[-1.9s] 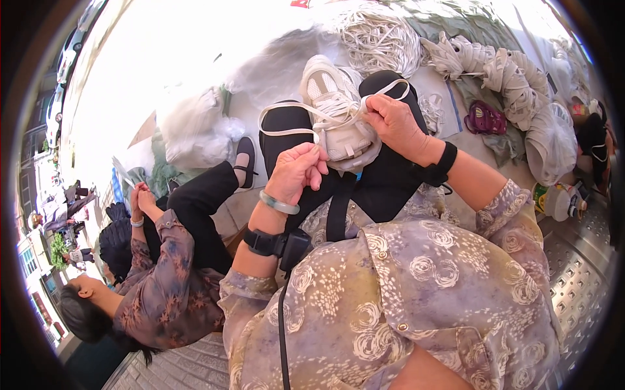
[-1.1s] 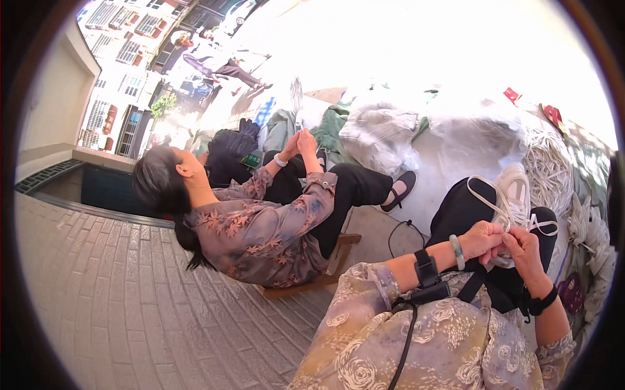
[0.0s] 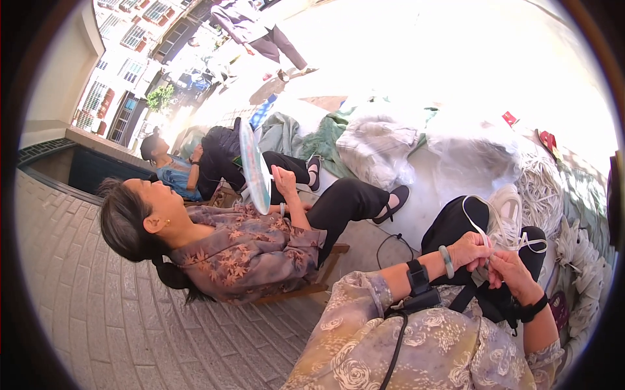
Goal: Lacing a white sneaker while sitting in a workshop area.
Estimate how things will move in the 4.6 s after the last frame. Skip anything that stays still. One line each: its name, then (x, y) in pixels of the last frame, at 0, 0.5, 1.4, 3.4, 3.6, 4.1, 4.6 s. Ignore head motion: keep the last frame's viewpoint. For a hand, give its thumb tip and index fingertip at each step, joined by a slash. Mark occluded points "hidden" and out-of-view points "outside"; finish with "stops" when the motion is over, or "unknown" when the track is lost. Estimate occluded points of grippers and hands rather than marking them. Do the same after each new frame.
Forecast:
white sneaker: (504, 222) (504, 239) (499, 237) (502, 221) (504, 218) (498, 236) (501, 241)
left hand: (492, 246)/(488, 254) (487, 242)/(485, 246) (482, 236)/(479, 243) (490, 247)/(490, 243) (489, 244)/(488, 242) (485, 250)/(483, 246) (474, 240)/(477, 229)
right hand: (493, 255)/(490, 270) (513, 259)/(516, 270) (511, 262)/(514, 271) (497, 247)/(496, 246) (493, 242)/(494, 242) (512, 265)/(513, 267) (528, 304)/(532, 300)

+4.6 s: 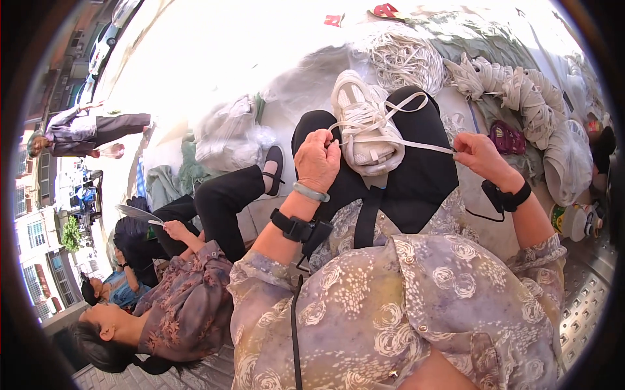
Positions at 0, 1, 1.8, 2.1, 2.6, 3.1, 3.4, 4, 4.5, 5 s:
white sneaker: (366, 125) (359, 124) (352, 110) (352, 111) (351, 110) (355, 124) (362, 127) stops
white shoelace: (368, 123) (360, 124) (385, 114) (386, 113) (388, 113) (355, 129) (363, 131) stops
left hand: (336, 147)/(333, 135) (330, 138)/(334, 135) (383, 137)/(379, 129) (385, 133)/(380, 127) (385, 134)/(381, 126) (286, 190)/(283, 188) (320, 152)/(312, 137) (345, 155)/(344, 152) (341, 141)/(340, 140) (326, 127)/(322, 124)
right hand: (456, 156)/(459, 150) (427, 153)/(429, 153) (389, 136)/(389, 115) (395, 132)/(396, 124) (396, 137)/(392, 129) (389, 128)/(387, 118) (399, 114)/(391, 101) (393, 127)/(389, 126) (380, 122)/(389, 126) (389, 107)/(393, 106)

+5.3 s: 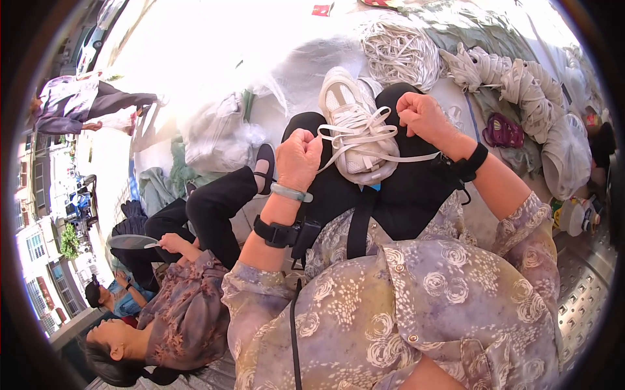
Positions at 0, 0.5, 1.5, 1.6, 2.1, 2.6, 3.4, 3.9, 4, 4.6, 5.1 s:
white sneaker: (356, 128) (358, 128) (360, 130) (358, 129) (364, 130) (363, 123) (360, 119) (355, 112) (360, 109) (350, 118) (355, 121)
white shoelace: (358, 134) (359, 131) (360, 137) (359, 135) (362, 141) (363, 131) (359, 133) (341, 137) (347, 134) (339, 143) (358, 137)
left hand: (320, 137)/(316, 142) (331, 143)/(330, 143) (300, 176)/(302, 173) (297, 179)/(299, 179) (303, 188)/(305, 181) (333, 173)/(333, 158) (324, 151)/(313, 139) (321, 152)/(318, 153) (329, 151)/(327, 150) (330, 155)/(327, 158) (327, 154)/(324, 159)
right hand: (404, 117)/(400, 116) (389, 124)/(386, 122) (423, 137)/(427, 134) (429, 131)/(435, 131) (450, 146)/(452, 146) (413, 160)/(414, 166) (413, 140)/(414, 127) (372, 147)/(367, 139) (371, 146)/(365, 137) (359, 161)/(353, 152) (397, 150)/(392, 144)

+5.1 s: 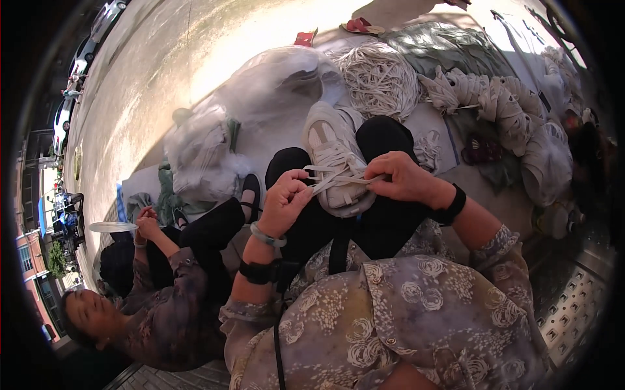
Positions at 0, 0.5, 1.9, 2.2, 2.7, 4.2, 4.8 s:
left hand: (311, 192)/(308, 196) (326, 187)/(318, 189) (324, 183)/(318, 187) (322, 188)/(315, 195) (294, 199)/(297, 208) (232, 242)/(227, 241) (305, 169)/(297, 146)
right hand: (377, 187)/(371, 180) (356, 171)/(351, 164) (359, 181)/(370, 175) (396, 174)/(403, 175) (391, 166)/(398, 170) (379, 180)/(376, 176) (376, 164)/(370, 155)

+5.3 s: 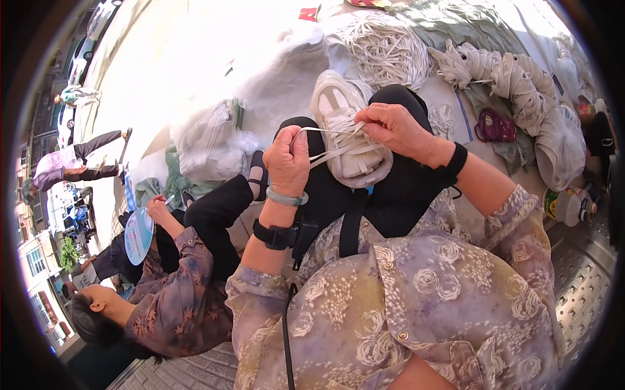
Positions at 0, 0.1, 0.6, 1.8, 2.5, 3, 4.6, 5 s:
left hand: (302, 133)/(301, 132) (298, 134)/(297, 134) (294, 138)/(292, 139) (326, 142)/(326, 142) (287, 195)/(286, 194) (265, 225)/(262, 230) (357, 167)/(356, 171) (361, 163)/(361, 165)
right hand: (368, 128)/(358, 121) (367, 126)/(357, 120) (371, 126)/(375, 136) (462, 130)/(466, 139) (484, 125)/(494, 139) (448, 148)/(449, 160) (376, 130)/(378, 136) (372, 132)/(377, 132)

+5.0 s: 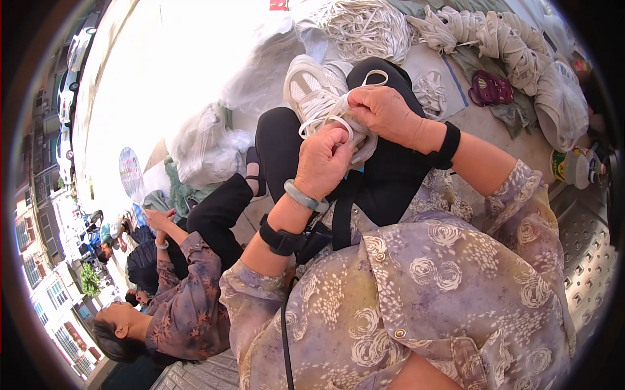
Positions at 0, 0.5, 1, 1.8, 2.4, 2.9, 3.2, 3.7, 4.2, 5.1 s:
white sneaker: (322, 101) (322, 103) (323, 102) (325, 114) (317, 114) (313, 111) (312, 113) (315, 113) (316, 107) (322, 94)
white shoelace: (330, 110) (331, 109) (332, 107) (327, 123) (322, 119) (320, 116) (320, 118) (324, 116) (326, 110) (339, 102)
left hand: (344, 143)/(345, 146) (344, 133)/(349, 134) (343, 120)/(340, 117) (283, 200)/(286, 203) (300, 130)/(305, 141) (292, 127)/(295, 128) (295, 129)/(295, 130) (310, 133)/(303, 135) (312, 129)/(305, 132) (335, 112)/(332, 111)
right hand: (352, 109)/(357, 109) (359, 127)/(360, 116) (357, 119)/(356, 120) (358, 125)/(357, 111) (340, 137)/(341, 134) (334, 142)/(331, 145) (335, 143)/(332, 145) (341, 142)/(336, 146) (338, 140)/(334, 140) (352, 115)/(354, 118)

